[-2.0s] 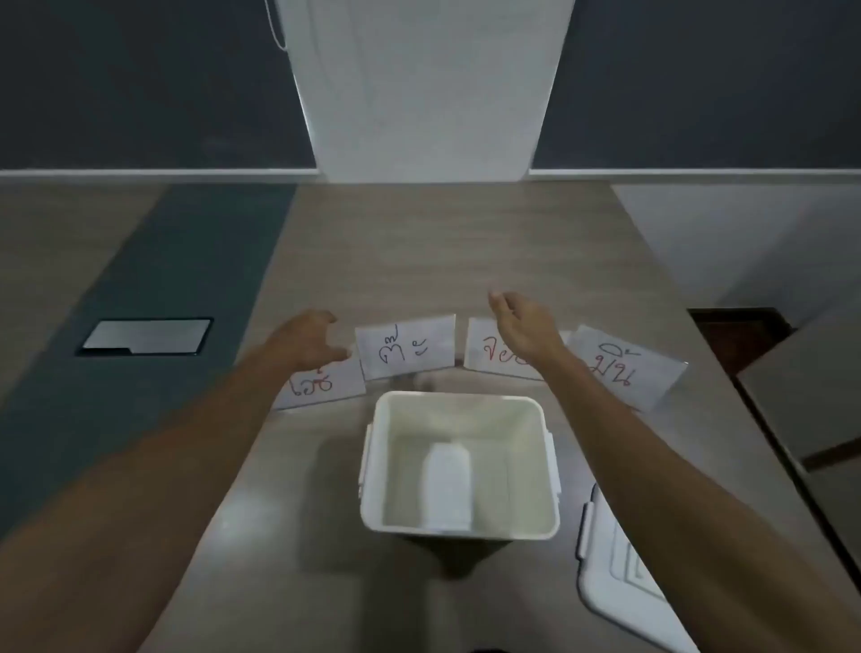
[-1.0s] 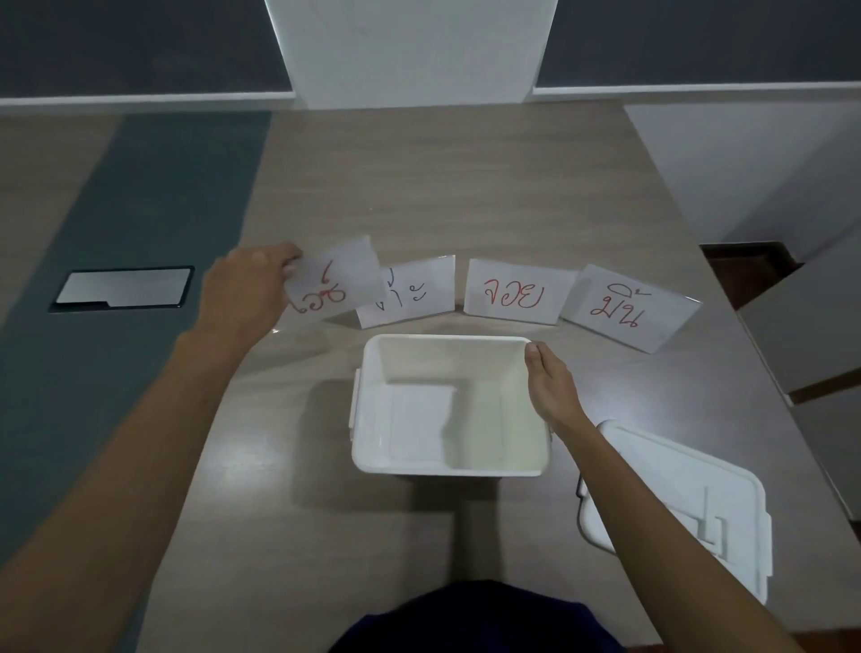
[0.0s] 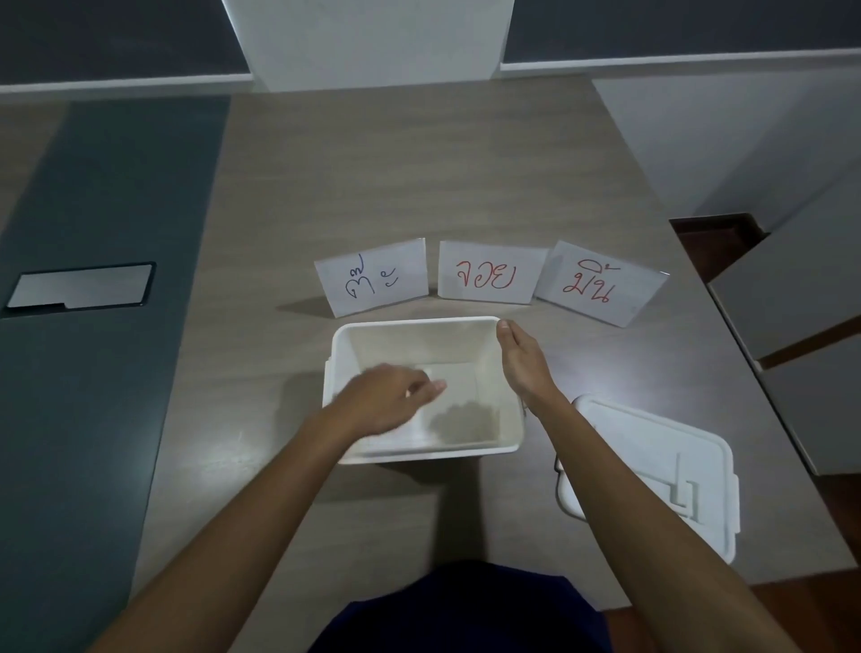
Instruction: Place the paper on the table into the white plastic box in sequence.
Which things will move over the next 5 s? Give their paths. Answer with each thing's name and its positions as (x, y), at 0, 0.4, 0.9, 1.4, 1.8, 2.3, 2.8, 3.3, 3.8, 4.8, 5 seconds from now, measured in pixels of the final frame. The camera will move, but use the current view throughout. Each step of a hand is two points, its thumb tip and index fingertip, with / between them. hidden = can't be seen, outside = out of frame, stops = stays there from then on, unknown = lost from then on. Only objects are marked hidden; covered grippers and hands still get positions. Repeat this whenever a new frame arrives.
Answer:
white paper card with red writing (ไอซ์): (429, 422) (420, 440) (420, 440) hidden hidden hidden hidden hidden hidden hidden hidden
white paper card with blue writing (ต๊ะ): (374, 277) (385, 271) (391, 239) (439, 376) (445, 428) hidden hidden hidden hidden hidden hidden
white paper card with red writing (จอย): (488, 272) (488, 272) (488, 272) (488, 272) (488, 272) (480, 270) (464, 233) (426, 379) (433, 402) hidden hidden
white paper card with red writing (มิ้น): (600, 283) (600, 283) (600, 283) (600, 283) (600, 283) (600, 283) (600, 283) (600, 283) (600, 283) (503, 222) (458, 310)
white plastic box: (424, 389) (425, 381) (426, 380) (426, 377) (425, 377) (432, 371) (436, 363) (435, 363) (437, 359) (461, 344) (460, 344)
left hand: (441, 383)/(424, 403) (385, 256)/(377, 230) (362, 228)/(368, 217) (406, 365)/(415, 358) (440, 392)/(428, 429) (347, 358)/(338, 323) (344, 349)/(342, 316) (345, 349)/(343, 318) (346, 344)/(345, 312) (374, 318)/(374, 290) (375, 319)/(376, 290)
right hand: (504, 322)/(485, 331) (502, 311)/(489, 331) (502, 309)/(485, 323) (502, 309)/(485, 318) (501, 308)/(484, 315) (491, 260)/(501, 237) (484, 225)/(487, 213) (446, 358)/(440, 353) (451, 335)/(448, 340) (532, 215)/(534, 207) (465, 294)/(459, 286)

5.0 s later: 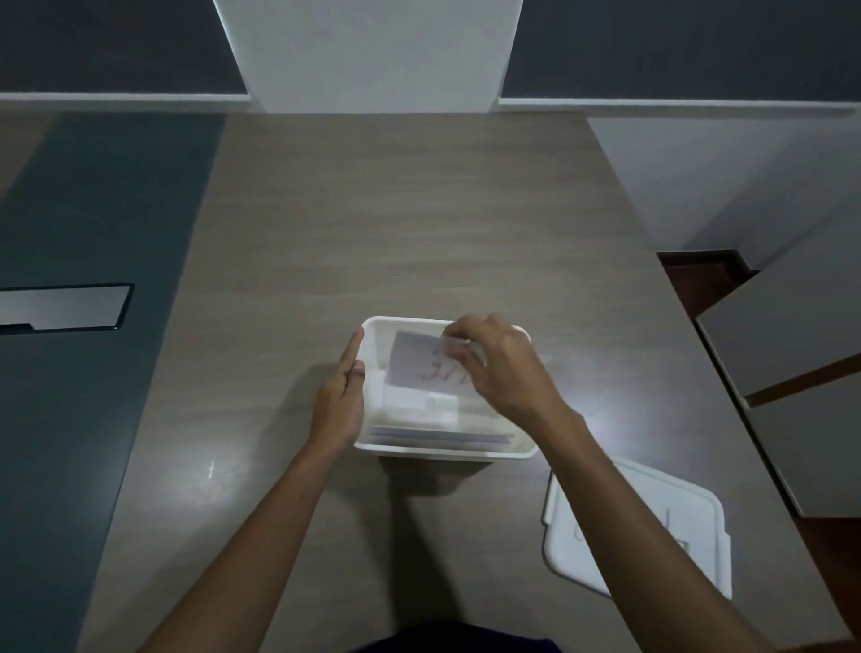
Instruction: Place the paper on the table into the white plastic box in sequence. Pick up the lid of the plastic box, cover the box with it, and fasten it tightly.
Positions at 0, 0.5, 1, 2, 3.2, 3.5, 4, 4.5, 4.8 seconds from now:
white paper card with red writing (มิ้น): (444, 365) (418, 434) hidden hidden hidden hidden hidden hidden hidden
white plastic lid: (646, 528) (646, 528) (646, 528) (703, 531) (441, 386) (435, 362) (427, 354) (433, 352) (436, 351)
white plastic box: (447, 388) (450, 389) (422, 386) (422, 386) (422, 386) (422, 386) (428, 418) (435, 419) (436, 418)
left hand: (358, 362)/(361, 330) (357, 362)/(362, 331) (522, 351)/(503, 322) (642, 480)/(614, 447) (386, 379)/(350, 355) (378, 361)/(369, 374) (364, 354)/(346, 347) (376, 352)/(333, 335) (375, 349)/(345, 338)
right hand: (453, 344)/(447, 336) (412, 405)/(428, 440) (611, 391)/(600, 381) (759, 536)/(764, 556) (499, 369)/(538, 364) (490, 341)/(521, 350) (482, 335)/(523, 330) (505, 331)/(528, 323) (515, 329)/(521, 326)

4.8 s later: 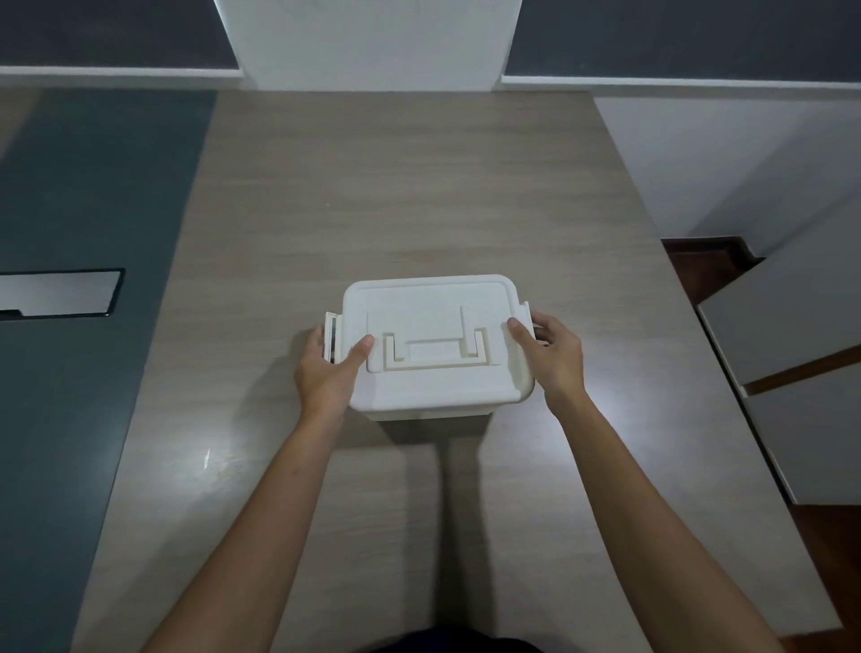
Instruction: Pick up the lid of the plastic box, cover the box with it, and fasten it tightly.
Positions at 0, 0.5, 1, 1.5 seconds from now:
white plastic lid: (433, 342) (433, 341) (432, 341) (430, 312)
white plastic box: (433, 409) (434, 408) (430, 408) (429, 379)
left hand: (371, 339)/(340, 328) (364, 337)/(344, 330) (354, 337)/(330, 317) (314, 328)/(304, 326)
right hand: (515, 319)/(521, 316) (536, 327)/(524, 327) (512, 325)/(524, 312) (547, 339)/(529, 339)

